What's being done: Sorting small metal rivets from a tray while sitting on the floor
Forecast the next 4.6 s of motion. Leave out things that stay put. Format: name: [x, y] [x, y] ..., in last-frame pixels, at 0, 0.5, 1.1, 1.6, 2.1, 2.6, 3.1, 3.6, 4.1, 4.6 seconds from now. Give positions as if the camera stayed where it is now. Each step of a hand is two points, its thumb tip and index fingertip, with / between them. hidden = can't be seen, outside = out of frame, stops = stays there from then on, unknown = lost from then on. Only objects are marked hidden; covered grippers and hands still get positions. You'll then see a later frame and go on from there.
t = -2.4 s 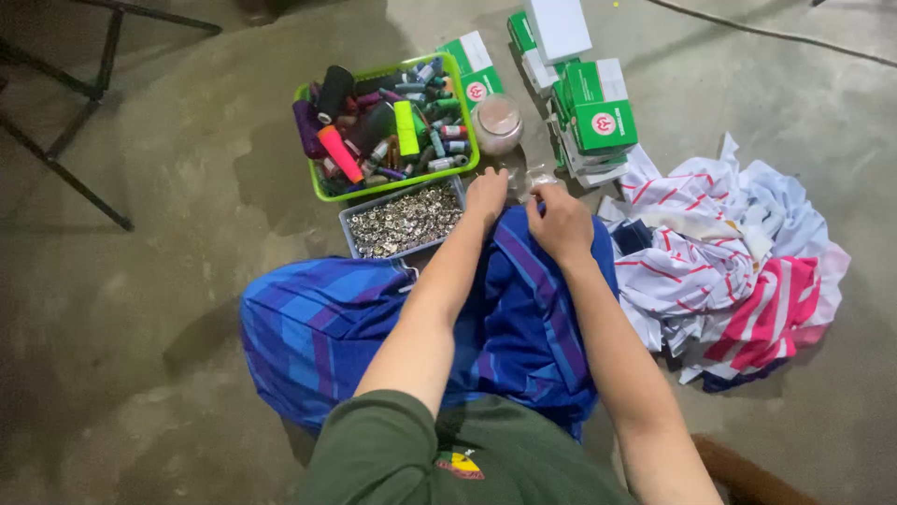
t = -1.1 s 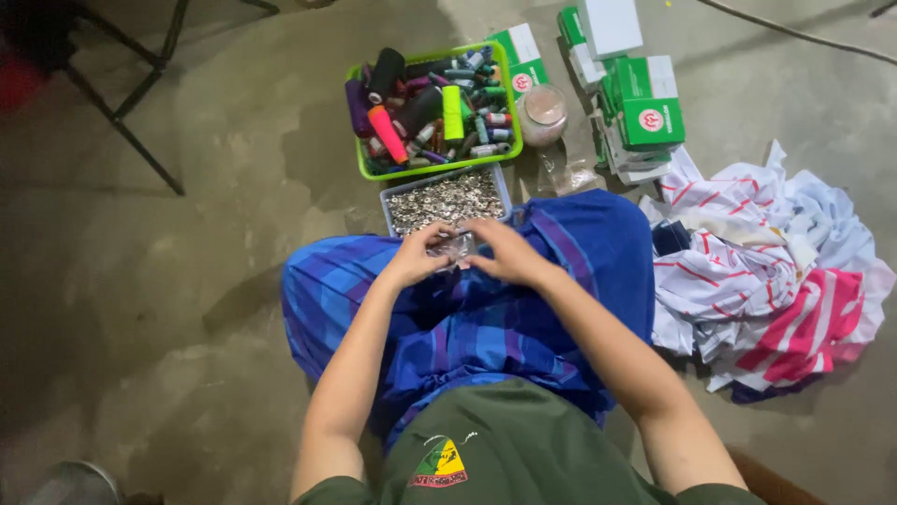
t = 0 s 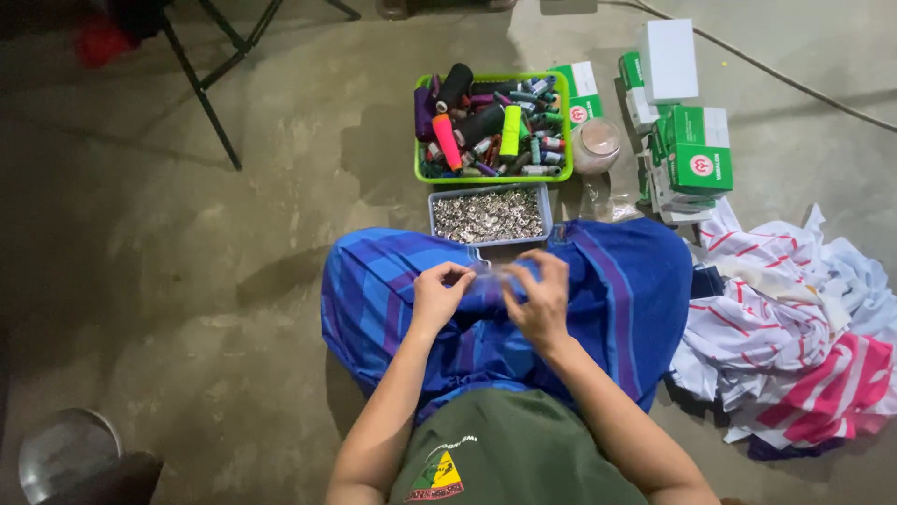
small clear plastic zip bag: [488, 282] [492, 295] [502, 303] [500, 309] [502, 304] [502, 308] [500, 304] [508, 317] [502, 324] [494, 326]
left hand: [473, 276]/[471, 272] [497, 299]/[497, 298] [504, 311]/[492, 315] [488, 293]/[482, 275] [483, 297]/[485, 289] [484, 303]/[488, 286] [483, 301]/[487, 283] [523, 334]/[525, 291] [519, 345]/[522, 300] [513, 341]/[516, 307]
right hand: [504, 279]/[505, 271] [493, 312]/[501, 300] [510, 304]/[508, 291] [517, 307]/[519, 298] [526, 306]/[526, 298] [529, 311]/[521, 305] [531, 309]/[517, 299] [531, 314]/[517, 308] [518, 319]/[514, 311] [506, 335]/[491, 332]

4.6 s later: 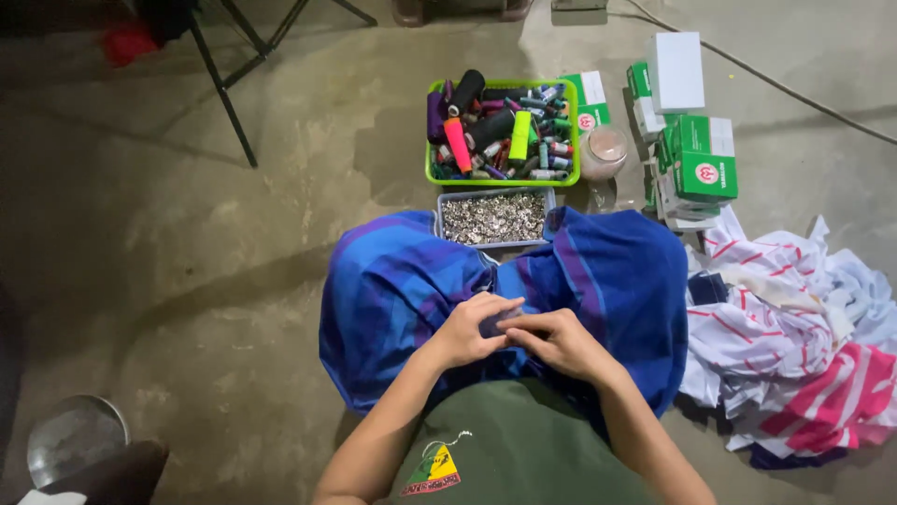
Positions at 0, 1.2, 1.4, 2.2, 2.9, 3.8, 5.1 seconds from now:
small clear plastic zip bag: [499, 323] [499, 325] [502, 313] [453, 223] [455, 230] [458, 232] [455, 218]
left hand: [517, 338]/[521, 305] [521, 339]/[530, 309] [517, 323]/[526, 298] [462, 225]/[464, 210] [470, 231]/[469, 216] [473, 235]/[473, 219] [469, 220]/[465, 203]
right hand: [511, 331]/[496, 328] [520, 330]/[513, 336] [536, 348]/[528, 313] [509, 261]/[514, 254] [508, 239]/[512, 239] [509, 245]/[510, 245] [521, 248]/[511, 230]

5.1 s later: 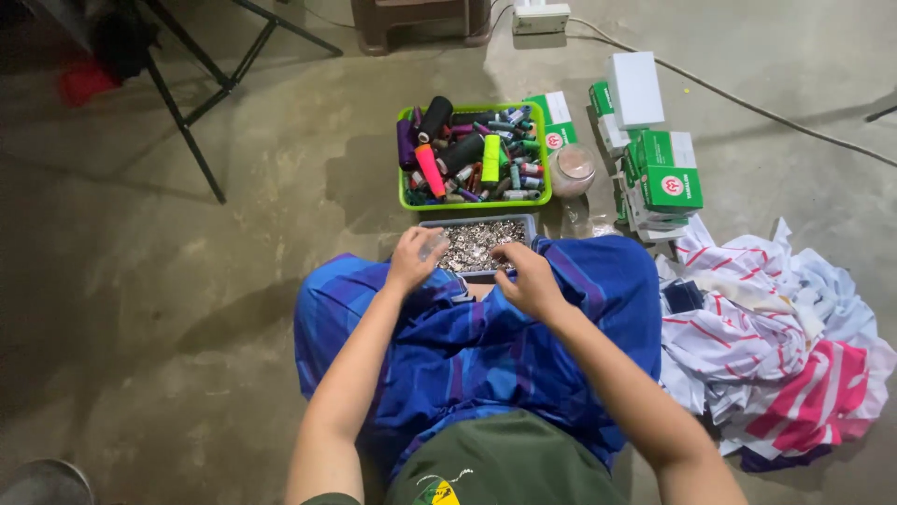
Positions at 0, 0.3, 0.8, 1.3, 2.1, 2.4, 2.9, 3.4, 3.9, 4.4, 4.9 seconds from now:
small clear plastic zip bag: [433, 245] [443, 246] [439, 250] [439, 250] [442, 249] [441, 251] [440, 250] [447, 250] [443, 255] [436, 258] [449, 269]
left hand: [447, 246]/[442, 230] [457, 248]/[453, 230] [453, 251]/[448, 232] [454, 253]/[446, 234] [453, 253]/[446, 236] [451, 253]/[444, 237] [451, 255]/[444, 238] [459, 250]/[446, 236] [456, 255]/[447, 242] [448, 258]/[440, 243] [462, 269]/[454, 254]
right hand: [501, 273]/[490, 256] [494, 265]/[489, 256] [496, 274]/[487, 270] [495, 265]/[493, 261] [492, 258]/[486, 239] [503, 265]/[496, 253] [503, 263]/[501, 261] [500, 267]/[503, 265] [496, 261]/[495, 261] stops

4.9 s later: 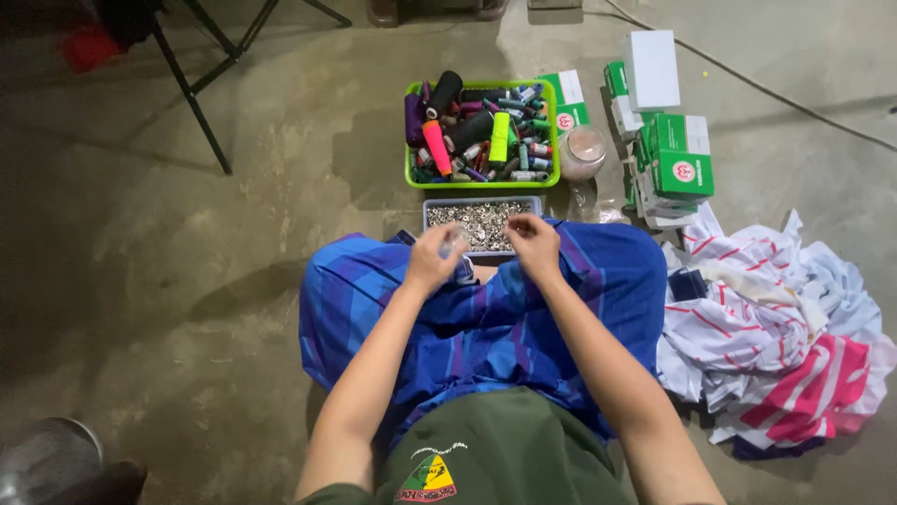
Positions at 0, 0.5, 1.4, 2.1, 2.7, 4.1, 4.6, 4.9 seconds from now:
small clear plastic zip bag: [454, 243] [484, 294] [502, 289] [539, 234] [520, 242] [493, 307] [510, 293] [528, 241]
left hand: [467, 243]/[460, 228] [506, 304]/[501, 276] [515, 301]/[505, 299] [471, 243]/[474, 232] [468, 236]/[471, 233] [481, 302]/[478, 296] [498, 285]/[494, 285] [470, 229]/[469, 225]
right hand: [505, 232]/[507, 220] [497, 284]/[499, 274] [513, 312]/[516, 260] [549, 228]/[537, 216] [530, 235]/[507, 231] [478, 318]/[479, 286] [498, 297]/[498, 273] [517, 249]/[527, 222]

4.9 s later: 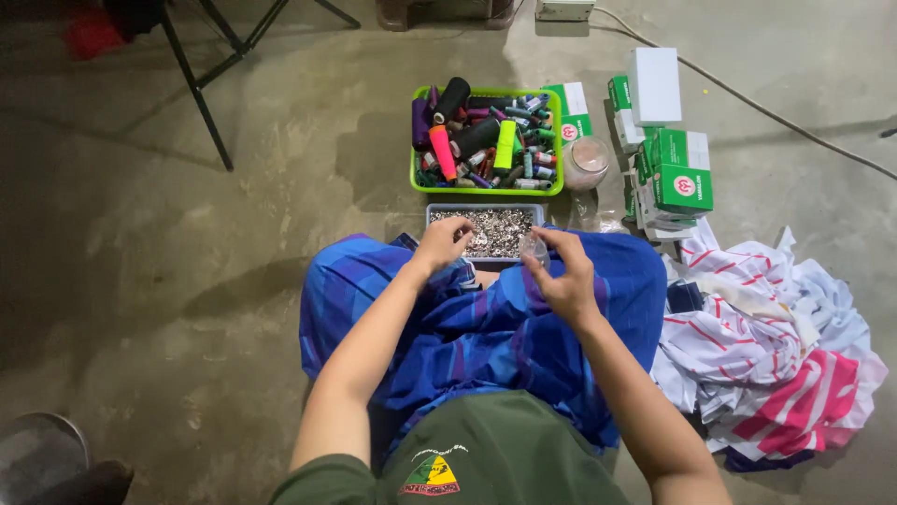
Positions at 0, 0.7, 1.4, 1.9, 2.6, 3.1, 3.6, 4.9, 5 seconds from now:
small clear plastic zip bag: [534, 250] [516, 253] [508, 253] [497, 257] [499, 263] [509, 252] [508, 249] [478, 289] [479, 292]
left hand: [473, 235]/[472, 231] [465, 249]/[463, 246] [464, 237]/[467, 234] [488, 252]/[484, 248] [499, 255]/[496, 261] [473, 238]/[479, 231] [474, 244]/[472, 236] [473, 286]/[473, 284] [473, 293]/[474, 290]
right hand: [523, 257]/[534, 230] [506, 257]/[517, 236] [499, 259]/[507, 236] [493, 265]/[500, 244] [496, 268]/[499, 243] [498, 255]/[509, 237] [499, 253]/[509, 235] [474, 302]/[475, 284] [474, 304]/[475, 286]

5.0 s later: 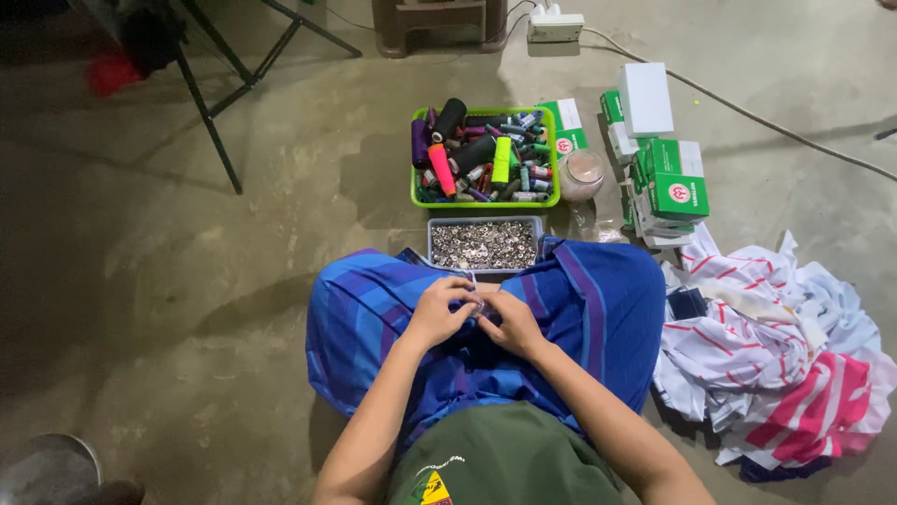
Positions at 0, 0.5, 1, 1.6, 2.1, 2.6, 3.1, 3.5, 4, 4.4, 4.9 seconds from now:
small clear plastic zip bag: [479, 304] [481, 290] [497, 270] [444, 368] [381, 485] [444, 408] [541, 263] [528, 242] [512, 248] [512, 249] [498, 254]
left hand: [473, 304]/[474, 302] [572, 334]/[565, 304] unknown
right hand: [475, 316]/[475, 298] [474, 295]/[477, 286] [490, 287]/[485, 273] outside outside [421, 423]/[416, 422] [520, 257]/[521, 255] [519, 250]/[522, 231] [503, 252]/[512, 246] [509, 259]/[514, 237] [493, 263]/[498, 244]

